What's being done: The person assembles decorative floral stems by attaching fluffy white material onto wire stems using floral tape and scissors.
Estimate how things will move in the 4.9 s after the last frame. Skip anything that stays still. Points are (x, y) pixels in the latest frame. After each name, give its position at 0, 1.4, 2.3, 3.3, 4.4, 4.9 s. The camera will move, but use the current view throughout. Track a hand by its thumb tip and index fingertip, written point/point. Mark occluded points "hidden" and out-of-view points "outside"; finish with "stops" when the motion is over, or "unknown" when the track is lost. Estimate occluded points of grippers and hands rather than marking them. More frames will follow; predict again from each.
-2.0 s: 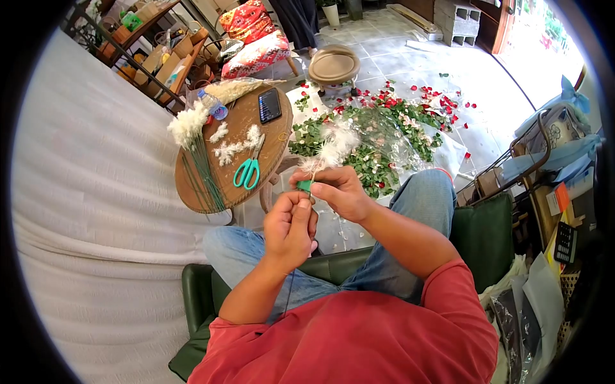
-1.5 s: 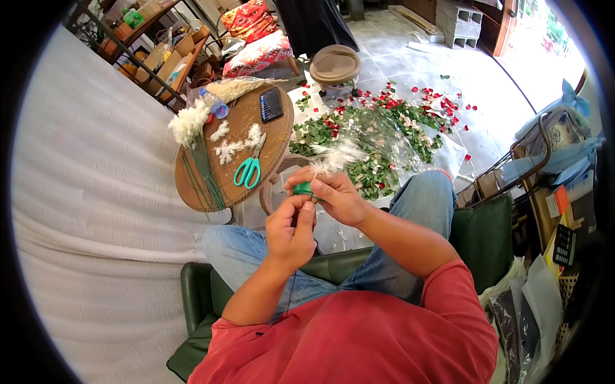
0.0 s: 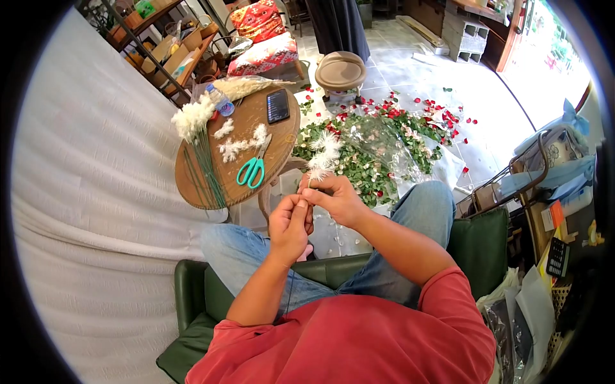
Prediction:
teal-handled scissors: (255, 166) (270, 214) (306, 249) (303, 256) (258, 163) (258, 163)
green floral tape roll: hidden hidden (332, 192) hidden (342, 168) (347, 168)
left hand: (303, 199)/(309, 203) (280, 233)/(277, 225) (311, 269)/(315, 260) (305, 274)/(307, 262) (304, 254)/(308, 247) (288, 256)/(293, 249)
right hand: (306, 194)/(301, 195) (319, 187)/(315, 185) (320, 185)/(319, 193) (322, 189)/(320, 192) (327, 171)/(323, 166) (331, 175)/(325, 166)

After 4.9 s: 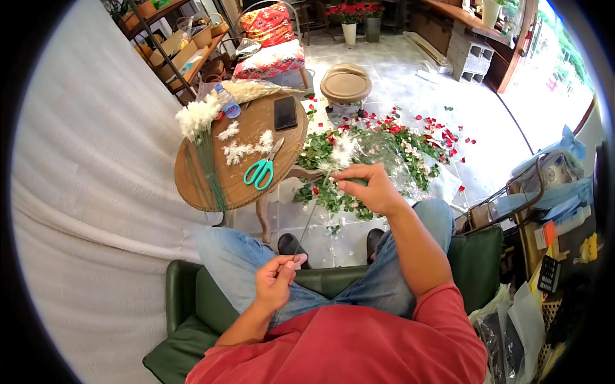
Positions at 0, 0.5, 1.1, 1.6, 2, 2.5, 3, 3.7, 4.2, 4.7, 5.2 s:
green floral tape roll: (357, 181) (356, 179) (347, 184) (340, 188) (330, 195) (317, 201) stops
wire stem with white plume: (320, 194) (333, 202) (199, 159) (200, 149) hidden hidden hidden hidden hidden hidden hidden
fluffy white plume tuft: (265, 140) (265, 140) (265, 140) (265, 140) (265, 140) (265, 140) (259, 132) (241, 128) (172, 153) (250, 155) (250, 155)
left hand: (292, 264)/(297, 258) (303, 266)/(303, 259) (210, 189)/(211, 190) (219, 163)/(215, 161) (229, 150)/(226, 141) (219, 146)/(213, 141) (255, 147)/(252, 148) (228, 146)/(227, 146) (179, 165)/(180, 166) (187, 174)/(182, 175) (196, 180)/(188, 180)
right hand: (341, 187)/(335, 178) (348, 165)/(342, 167) (335, 186)/(328, 174) (329, 192)/(323, 184) (319, 198)/(316, 193) (307, 203)/(303, 199) (310, 206)/(304, 201) (308, 206)/(303, 201) (307, 208)/(303, 204) (307, 209)/(304, 205) (313, 210)/(311, 203)

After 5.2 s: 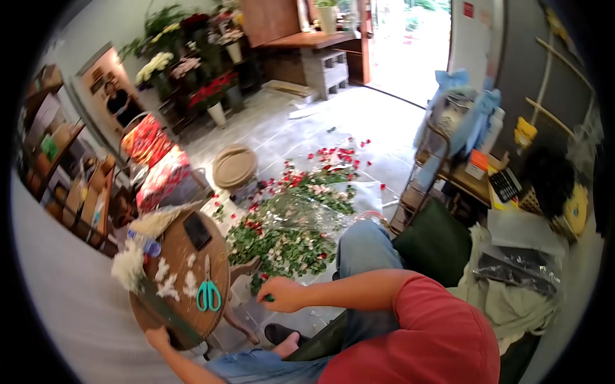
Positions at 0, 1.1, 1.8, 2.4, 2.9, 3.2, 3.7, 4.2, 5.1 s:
green floral tape roll: (268, 298) (279, 237) hidden hidden hidden hidden hidden hidden hidden
thin green wire stem: hidden (275, 299) (257, 298) (262, 301) (262, 302) (261, 300) (256, 302) (259, 336) (254, 334)
fluffy white plume tuft: (190, 283) (190, 283) (190, 283) (190, 283) (190, 283) (190, 283) (190, 283) (190, 283) (253, 249)
left hand: (162, 326)/(156, 329) (277, 324)/(272, 325) (262, 304)/(258, 295) (267, 306)/(263, 296) (264, 314)/(262, 302) (266, 311)/(264, 301) (253, 304)/(262, 302) (211, 299)/(210, 297) (243, 280)/(242, 280)
right hand: (267, 302)/(262, 298) (266, 228)/(261, 229) (258, 271)/(248, 263) (259, 270)/(251, 256) (257, 277)/(248, 275) (257, 282)/(252, 284) (250, 282)/(250, 285) (251, 288)/(250, 293) (250, 284)/(248, 281)

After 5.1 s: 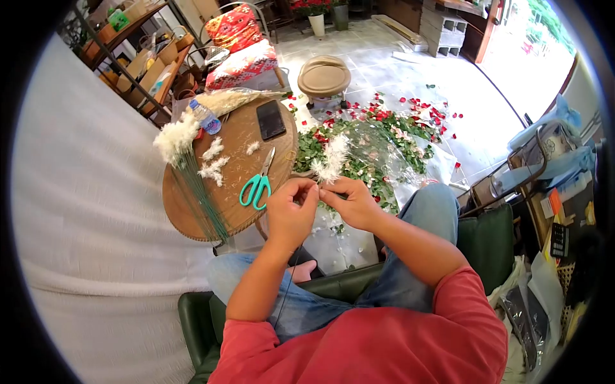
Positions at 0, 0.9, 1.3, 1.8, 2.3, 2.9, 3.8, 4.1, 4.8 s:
thin green wire stem: (298, 254) (306, 240) (305, 244) (303, 250) (300, 256) (295, 268) (294, 273) stops
fluffy white plume tuft: (332, 159) (331, 174) (339, 178) (328, 167) (320, 168) (327, 170) (331, 169) (329, 173) (320, 164)
left hand: (315, 189)/(314, 188) (314, 199)/(316, 194) (317, 200)/(314, 196) (320, 201)/(318, 201) (318, 201)/(319, 209) (316, 201)/(319, 204) (319, 211)/(318, 213) (312, 210)/(312, 212) (310, 212)/(309, 209)
right hand: (321, 195)/(318, 192) (321, 195)/(313, 199) (320, 194)/(313, 194) (320, 191)/(315, 194) (319, 193)/(317, 197) (319, 192)/(311, 190) (321, 196)/(308, 189) stops

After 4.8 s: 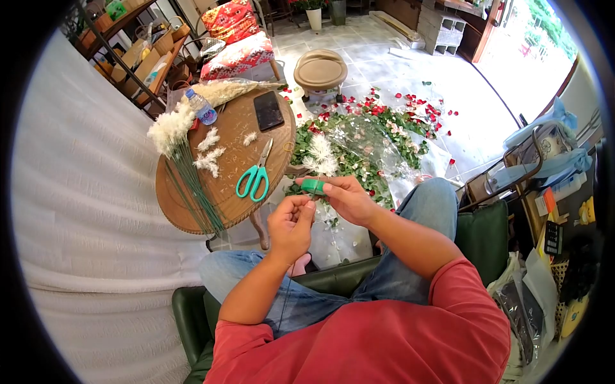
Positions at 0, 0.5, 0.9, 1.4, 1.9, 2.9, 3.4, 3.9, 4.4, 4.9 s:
teal-handled scissors: (256, 176) (256, 176) (256, 176) (256, 176) (256, 176) (256, 176) (265, 181) (293, 252) stops
green floral tape roll: (313, 186) (313, 187) (310, 191) (316, 191) (318, 196) (332, 199) (332, 194) (333, 197) stops
thin green wire stem: (293, 268) (294, 267) (294, 268) (291, 270) (290, 268) (295, 255) (299, 253) (299, 243) stops
fluffy white plume tuft: (321, 156) (324, 157) (320, 155) (337, 161) (334, 156) (327, 161) (331, 158) (334, 162) stops
left hand: (311, 203)/(310, 201) (317, 203)/(314, 202) (314, 204)/(317, 207) (311, 203)/(315, 204) (310, 199)/(317, 206) (293, 187)/(293, 186) (267, 199)/(253, 193) (288, 281)/(297, 262) (288, 276)/(296, 263) (286, 273)/(293, 263)
right hand: (323, 186)/(307, 182) (323, 190)/(308, 179) (322, 196)/(303, 182) (324, 191)/(306, 184) (317, 194)/(307, 191) (321, 188)/(318, 192) (319, 199)/(322, 194) (319, 205)/(323, 200) (320, 206)/(325, 199) (321, 208)/(328, 198)

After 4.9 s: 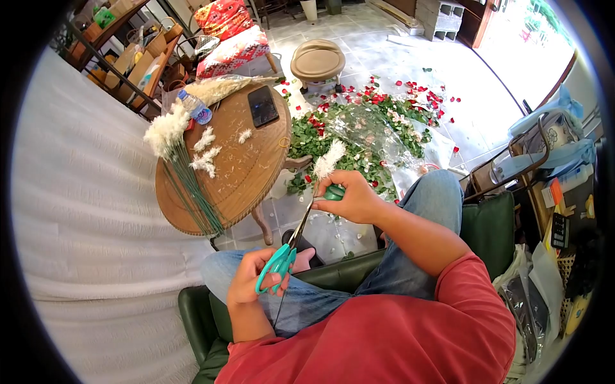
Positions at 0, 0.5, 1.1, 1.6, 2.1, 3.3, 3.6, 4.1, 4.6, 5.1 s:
teal-handled scissors: (284, 252) (287, 250) (290, 248) (269, 253) (258, 164) stops
green floral tape roll: (333, 193) (335, 193) (335, 194) (332, 195) hidden (337, 182) (340, 183) (372, 153) (347, 177) (352, 179)
thin green wire stem: (296, 248) (296, 246) (297, 245) (297, 251) (299, 251) (302, 211) (319, 212) (284, 193) (188, 179) (191, 181)
fluffy white plume tuft: (330, 158) (330, 158) (328, 157) (324, 158) (331, 155) (320, 133) (348, 137) (225, 132) (158, 136) (160, 133)
left hand: (281, 277)/(289, 265) (287, 273)/(291, 264) (291, 269)/(293, 264) (273, 271)/(272, 256) (269, 179)/(258, 172) (304, 214)/(306, 210) (318, 220)/(320, 214) (276, 205)/(278, 201) (197, 189)/(191, 190) (180, 205)/(178, 210)
right hand: (316, 207)/(324, 196) (317, 207)/(324, 196) (318, 206)/(324, 195) (316, 203)/(320, 198) (321, 188)/(322, 189) (327, 168)/(328, 170) (333, 168)/(341, 165) (366, 133)/(368, 133) (336, 158)/(336, 164) (341, 160)/(341, 166)

